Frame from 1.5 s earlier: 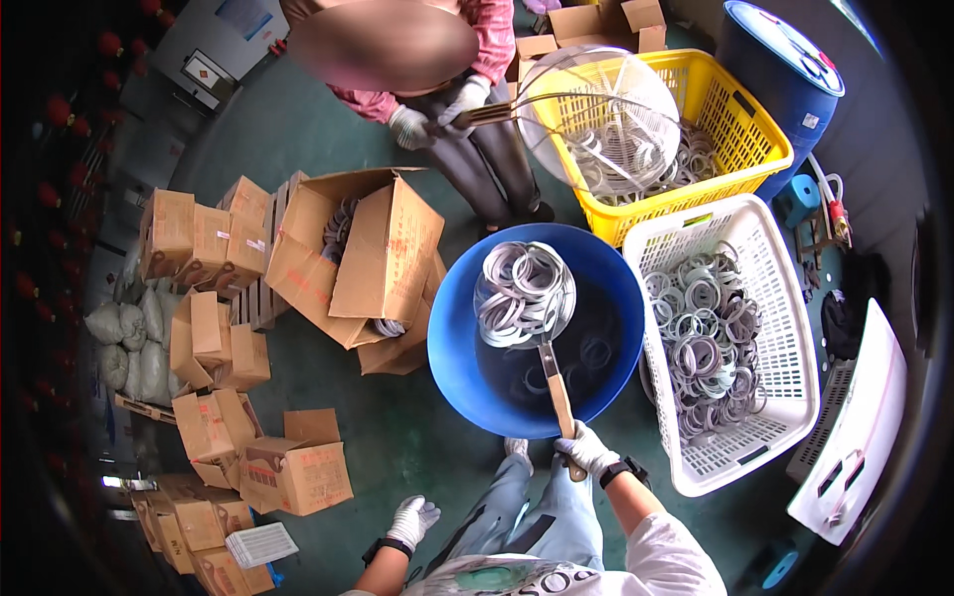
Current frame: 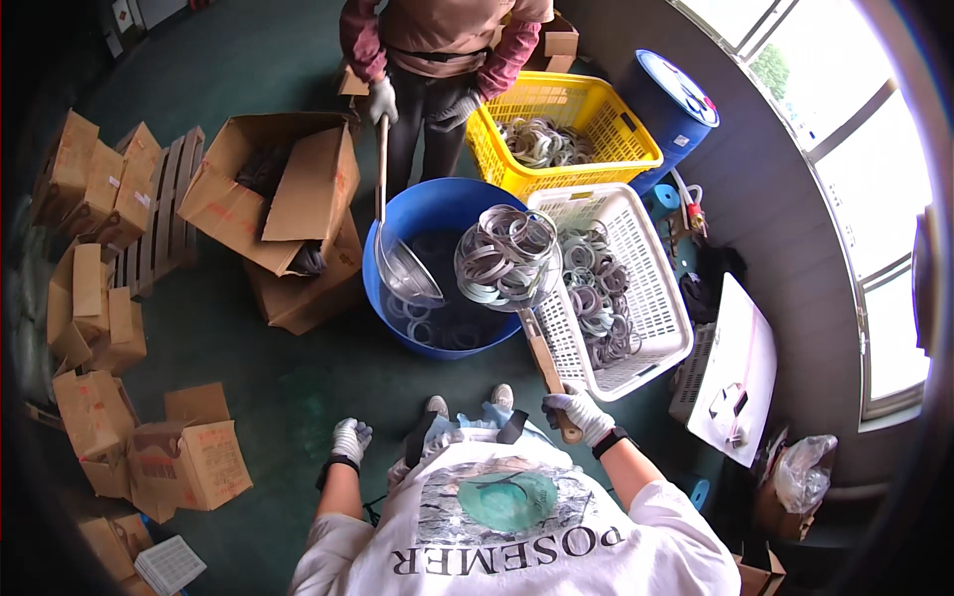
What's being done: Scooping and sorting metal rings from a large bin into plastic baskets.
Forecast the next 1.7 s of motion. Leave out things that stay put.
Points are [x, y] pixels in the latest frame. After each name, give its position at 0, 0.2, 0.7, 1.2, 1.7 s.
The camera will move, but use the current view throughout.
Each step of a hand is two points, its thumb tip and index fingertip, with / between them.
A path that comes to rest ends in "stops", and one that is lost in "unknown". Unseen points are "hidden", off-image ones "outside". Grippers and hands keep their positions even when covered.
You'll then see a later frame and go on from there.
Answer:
wire strainer with wooden handle: [525, 308] [525, 308] [603, 288] [677, 299] [677, 281]
bunch of metal rings: [505, 256] [508, 256] [591, 231] [639, 289] hidden
left hand: [353, 419]/[356, 419] [353, 425]/[356, 426] [369, 429]/[371, 429] [426, 404]/[423, 404] [426, 426]/[421, 425]
right hand: [550, 399]/[550, 396] [549, 400]/[549, 396] [624, 381]/[622, 377] [683, 380]/[686, 362] [685, 357]/[684, 344]

